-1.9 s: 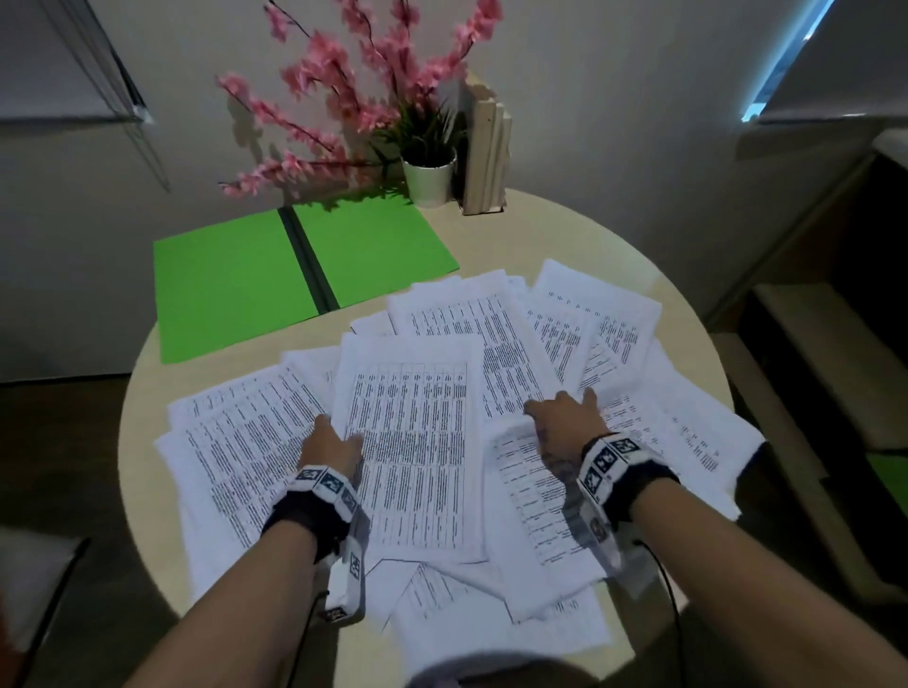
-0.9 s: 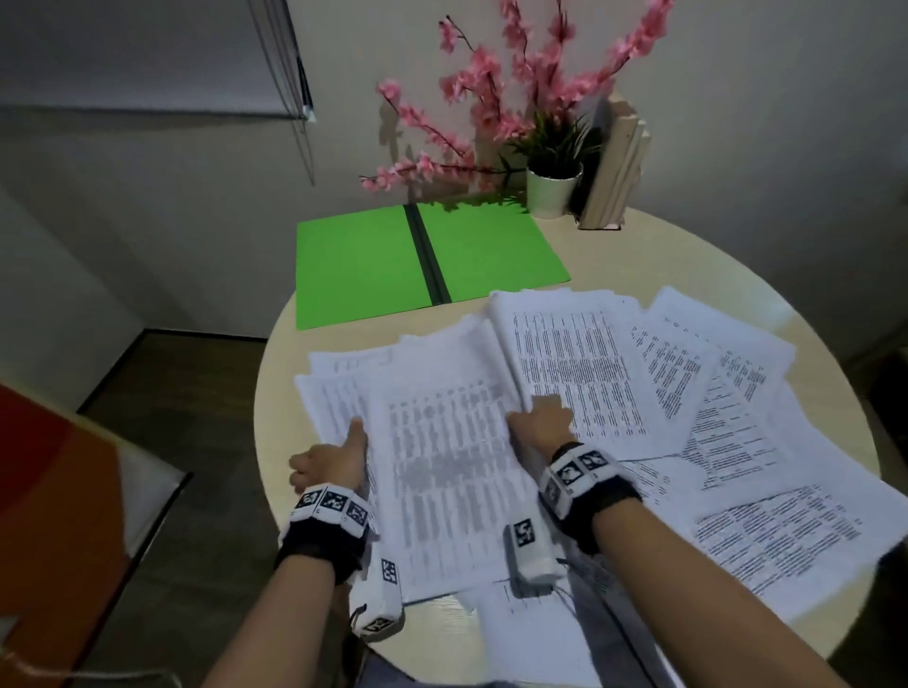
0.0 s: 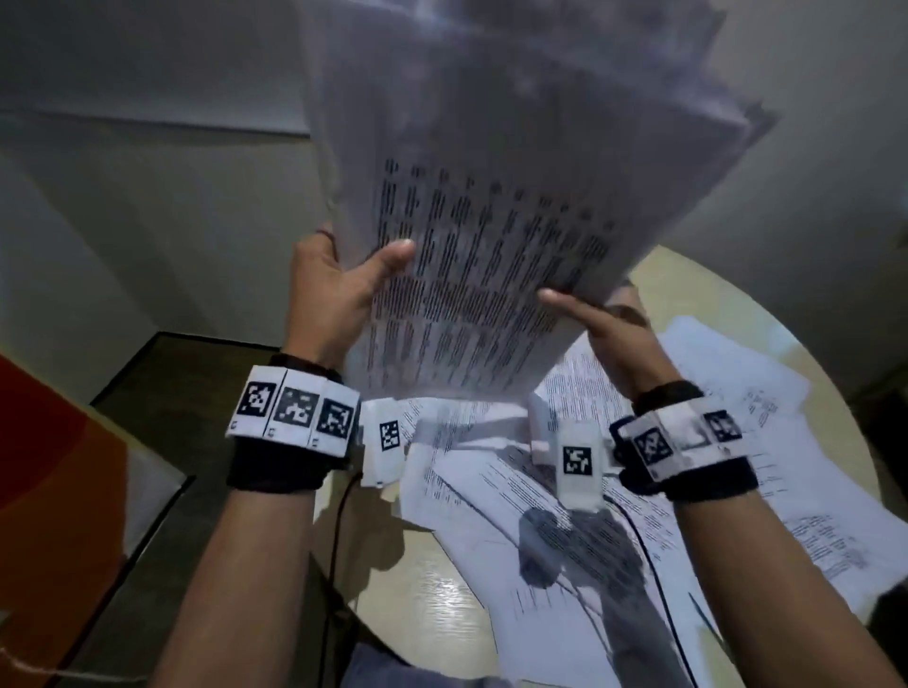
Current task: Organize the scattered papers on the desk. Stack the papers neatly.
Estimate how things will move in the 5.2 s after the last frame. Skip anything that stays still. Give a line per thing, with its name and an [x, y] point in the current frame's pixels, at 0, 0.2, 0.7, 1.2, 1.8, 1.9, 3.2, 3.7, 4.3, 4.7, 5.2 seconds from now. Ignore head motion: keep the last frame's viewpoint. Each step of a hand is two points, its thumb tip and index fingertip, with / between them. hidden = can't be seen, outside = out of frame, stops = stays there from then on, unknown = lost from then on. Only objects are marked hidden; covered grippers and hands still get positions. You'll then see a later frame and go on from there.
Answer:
stack of printed papers: [490, 213] [513, 285] [575, 340] [598, 401] [466, 451] [461, 453] [450, 352] [373, 350] [386, 423] [375, 432] [383, 426]
bunch of printed sheets: [582, 390] [582, 390] [582, 390] [582, 390] [582, 390] [582, 390] [582, 390] [582, 390] [635, 407] [553, 469] [594, 451]
left hand: [413, 245]/[386, 238] [447, 277]/[413, 238] [496, 388]/[468, 380] [450, 400]/[452, 403] [430, 438]/[384, 455] [415, 449]/[389, 450] [411, 352]/[391, 321] [336, 320]/[328, 312] [398, 392]/[353, 355] [454, 449]/[424, 390] [451, 410]/[440, 368]
right hand: [534, 298]/[550, 258] [561, 322]/[581, 273] [616, 352]/[621, 355] [650, 420]/[653, 411] [507, 442]/[539, 430] [491, 442]/[522, 433] [487, 341]/[557, 284] [443, 377]/[451, 365] [610, 442]/[654, 437] [633, 481]/[631, 486] [651, 479]/[646, 482]

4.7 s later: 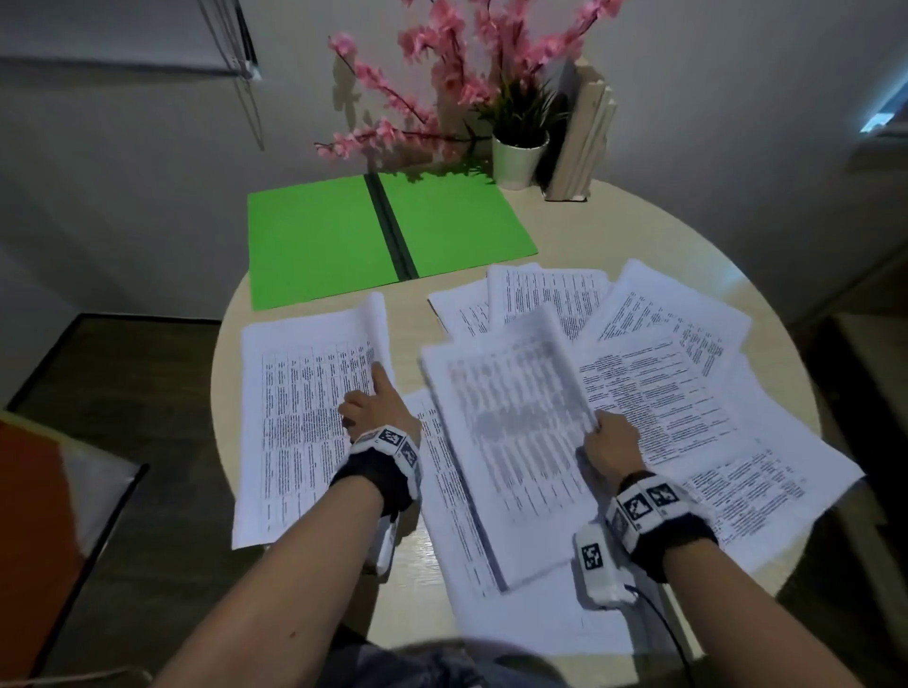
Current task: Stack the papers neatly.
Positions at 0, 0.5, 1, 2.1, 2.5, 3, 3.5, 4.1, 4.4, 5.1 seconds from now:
bunch of printed sheets: [511, 433] [562, 412] [645, 352] [640, 71] [573, 271] [627, 229] [682, 281] [617, 156] [605, 245] [537, 292]
left hand: [409, 423]/[371, 363] [400, 383]/[386, 339] [555, 362]/[529, 368] [521, 110]/[490, 52] [494, 263]/[481, 224] [475, 306]/[452, 243] [443, 265]/[442, 279] [477, 126]/[464, 134] [509, 202]/[490, 186] [496, 302]/[481, 264]
right hand: [591, 435]/[588, 441] [607, 433]/[603, 436] [673, 406]/[694, 399] [620, 208]/[639, 186] [584, 310]/[593, 284] [677, 261]/[685, 265] [708, 305]/[694, 316] [653, 226]/[653, 218] [634, 244]/[698, 194] [577, 291]/[607, 245]

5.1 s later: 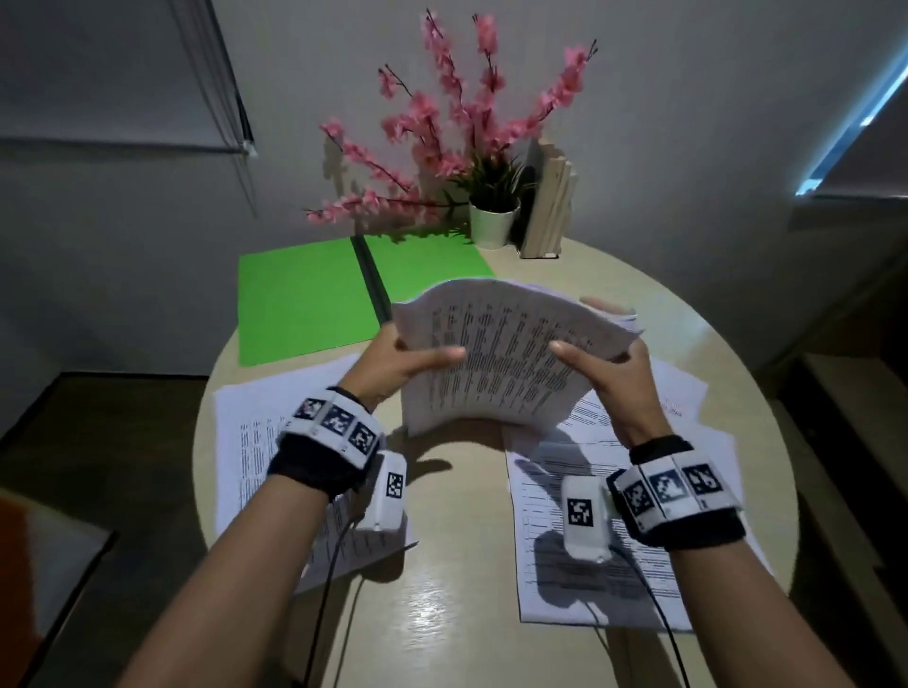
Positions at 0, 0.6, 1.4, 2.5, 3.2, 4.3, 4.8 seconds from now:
stack of printed papers: [284, 468] [284, 468] [284, 468] [284, 468] [284, 468] [337, 470] [464, 282]
bunch of printed sheets: [504, 355] [349, 415] hidden hidden hidden hidden hidden
bunch of printed sheets: [617, 504] [617, 504] [606, 492] [656, 422] [677, 332] hidden hidden
left hand: [473, 361]/[460, 325] [271, 372]/[250, 394] [448, 395]/[438, 387] [551, 390]/[545, 406] [532, 403]/[533, 384] [299, 434]/[261, 438] [393, 295]/[392, 277]
right hand: [548, 348]/[573, 307] [417, 431]/[418, 420] [584, 456]/[594, 432] [689, 432]/[690, 425] [651, 409]/[653, 406] [410, 484]/[430, 470] [543, 341]/[566, 333]

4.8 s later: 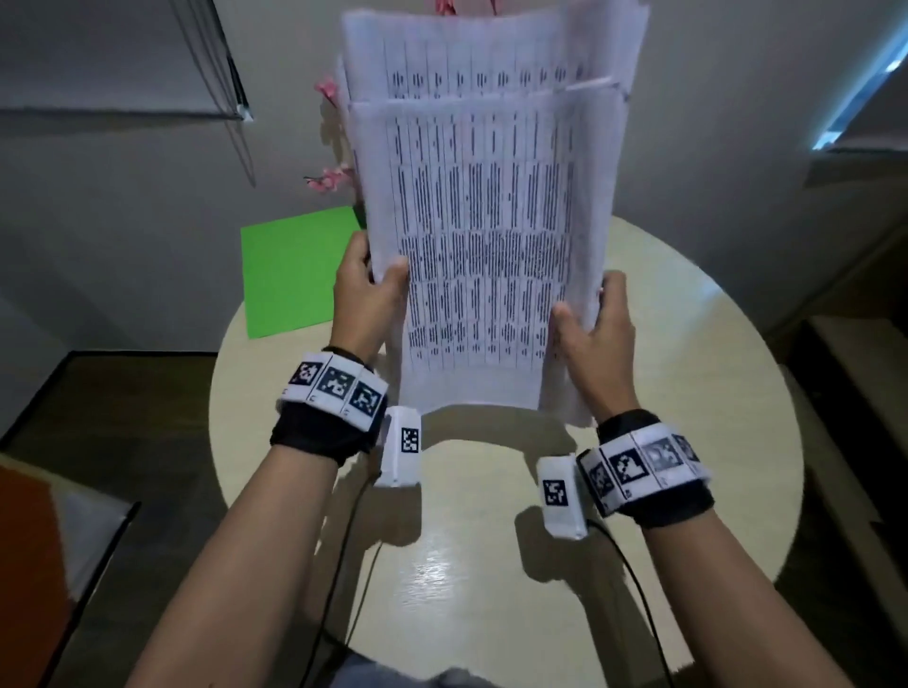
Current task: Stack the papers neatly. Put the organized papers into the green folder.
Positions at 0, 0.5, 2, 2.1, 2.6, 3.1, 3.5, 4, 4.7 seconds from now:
green folder: [301, 270] [301, 270] [301, 270] [301, 270] [301, 270] [371, 248] [398, 316] [431, 431] [416, 448]
stack of printed papers: [485, 234] [529, 345] [541, 333] [536, 328] [494, 168] [488, 164] [513, 226] [521, 410] [502, 433]
left hand: [404, 258]/[402, 239] [464, 255]/[462, 222] [508, 287]/[484, 266] [496, 299]/[486, 294] [391, 162]/[419, 188] [400, 295]/[382, 276] [422, 359]/[413, 364] [452, 482]/[437, 492] [420, 456]/[412, 457]
right hand: [556, 302]/[580, 293] [623, 271]/[633, 239] [587, 318]/[596, 293] [579, 329]/[585, 308] [574, 234]/[579, 236] [539, 223]/[539, 233] [562, 269]/[563, 285] [569, 433]/[577, 444] [561, 449]/[578, 411]

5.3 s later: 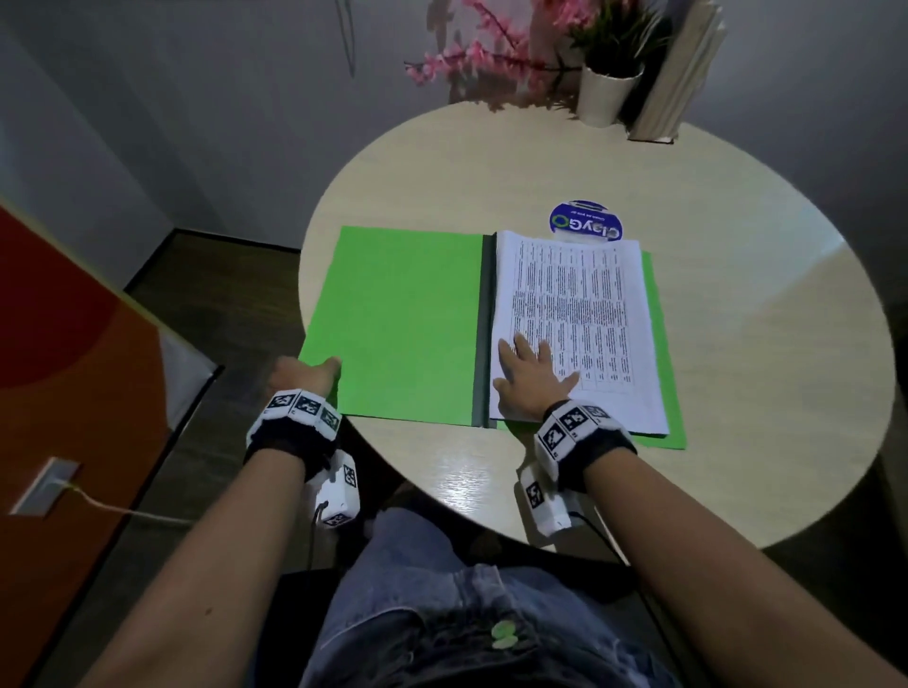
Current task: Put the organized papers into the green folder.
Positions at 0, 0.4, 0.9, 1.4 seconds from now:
green folder: [480, 333] [485, 325] [587, 330] [617, 243]
left hand: [338, 361]/[290, 367] [418, 226]/[459, 255] [506, 343]/[475, 337] [539, 231]/[532, 214]
right hand: [499, 381]/[499, 342] [555, 276]/[550, 268] [664, 371]/[672, 356] [671, 299]/[679, 302]

